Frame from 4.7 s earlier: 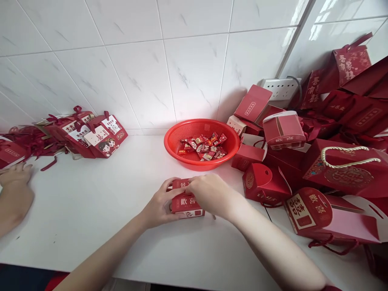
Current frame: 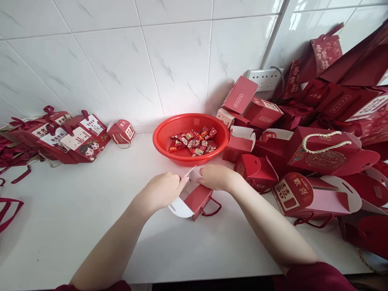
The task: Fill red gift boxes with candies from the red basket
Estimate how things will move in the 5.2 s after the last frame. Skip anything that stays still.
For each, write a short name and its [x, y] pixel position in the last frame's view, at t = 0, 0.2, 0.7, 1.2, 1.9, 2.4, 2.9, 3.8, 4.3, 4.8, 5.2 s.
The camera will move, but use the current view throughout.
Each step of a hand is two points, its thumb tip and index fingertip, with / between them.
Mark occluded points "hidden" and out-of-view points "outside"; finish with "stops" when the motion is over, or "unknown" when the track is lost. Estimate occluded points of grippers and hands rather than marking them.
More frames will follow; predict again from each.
small red gift box with red cord: [194, 196] [193, 191] [191, 200] [188, 196] [193, 192] [189, 193] [185, 194] [190, 193] [192, 191] [192, 191] [190, 195]
left hand: [189, 179]/[174, 193] [184, 165]/[168, 180] [181, 190]/[173, 190] [176, 191]/[172, 193] [184, 181]/[178, 184] unknown

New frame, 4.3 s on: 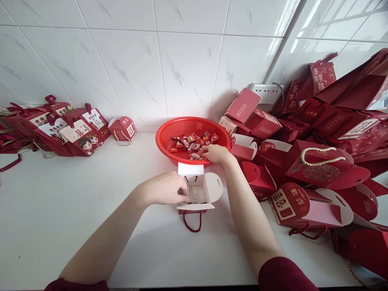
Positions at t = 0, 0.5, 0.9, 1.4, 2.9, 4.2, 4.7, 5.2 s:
red candy with gold wrapper ends: hidden hidden hidden [196, 160] [192, 155] [205, 164] hidden hidden
left hand: [188, 200]/[185, 206] [187, 201]/[187, 200] [192, 196]/[191, 201] [198, 168]/[197, 172] [191, 161]/[193, 164] [183, 203]/[189, 180] [186, 209]/[190, 195] [195, 200]/[192, 193]

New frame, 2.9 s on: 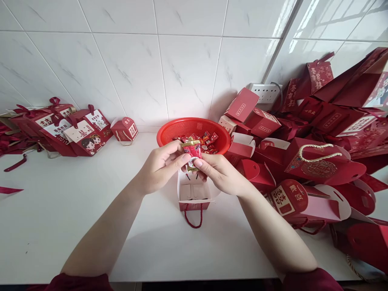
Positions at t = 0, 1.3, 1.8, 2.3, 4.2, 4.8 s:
red candy with gold wrapper ends: [192, 150] [204, 160] hidden hidden [196, 194] [196, 194]
left hand: [191, 156]/[193, 159] [184, 198]/[189, 177] [186, 204]/[190, 191] [195, 194]/[192, 189] [187, 211]/[190, 188] [188, 211]/[190, 187]
right hand: [195, 162]/[193, 173] [202, 164]/[198, 163] [206, 181]/[203, 188] [191, 196]/[200, 204] [193, 152]/[195, 150] [196, 156]/[198, 155]

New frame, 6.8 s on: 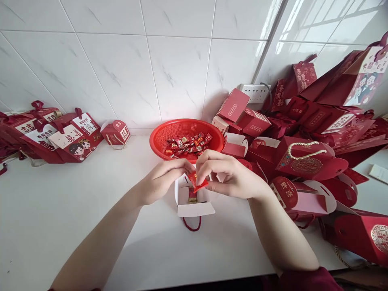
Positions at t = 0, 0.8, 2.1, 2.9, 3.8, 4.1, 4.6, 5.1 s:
bright red candy with yellow lettering: [197, 180] [188, 160] [197, 197] [197, 197] [197, 197] [197, 197] [197, 197] hidden
left hand: [188, 167]/[195, 179] [182, 156]/[182, 161] [186, 207]/[188, 190] [181, 210]/[187, 187] [180, 213]/[182, 202] [177, 213]/[189, 207] [171, 207]/[188, 174] [186, 201]/[179, 191]
right hand: [203, 185]/[200, 187] [193, 163]/[196, 170] [211, 154]/[209, 159] unknown

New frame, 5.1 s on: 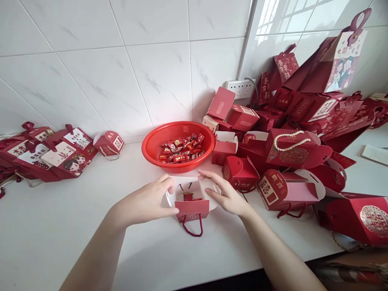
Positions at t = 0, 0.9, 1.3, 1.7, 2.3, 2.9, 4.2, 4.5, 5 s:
small red gift box with red cord: [192, 201] [192, 197] [189, 201] [190, 203] [187, 203] [184, 201] [91, 132] [99, 135] [104, 134]
left hand: [177, 207]/[171, 197] [189, 193]/[188, 166] [183, 192]/[191, 171] [194, 209]/[189, 181] [191, 215]/[182, 190] [180, 215]/[182, 192] [93, 128]/[77, 124] [106, 135]/[93, 130] [110, 137]/[96, 129]
right hand: [207, 189]/[199, 170] [205, 189]/[199, 179] [197, 192]/[194, 182] [198, 193]/[191, 186] [199, 194]/[193, 195] [196, 204]/[189, 192] [198, 196]/[190, 193] stops

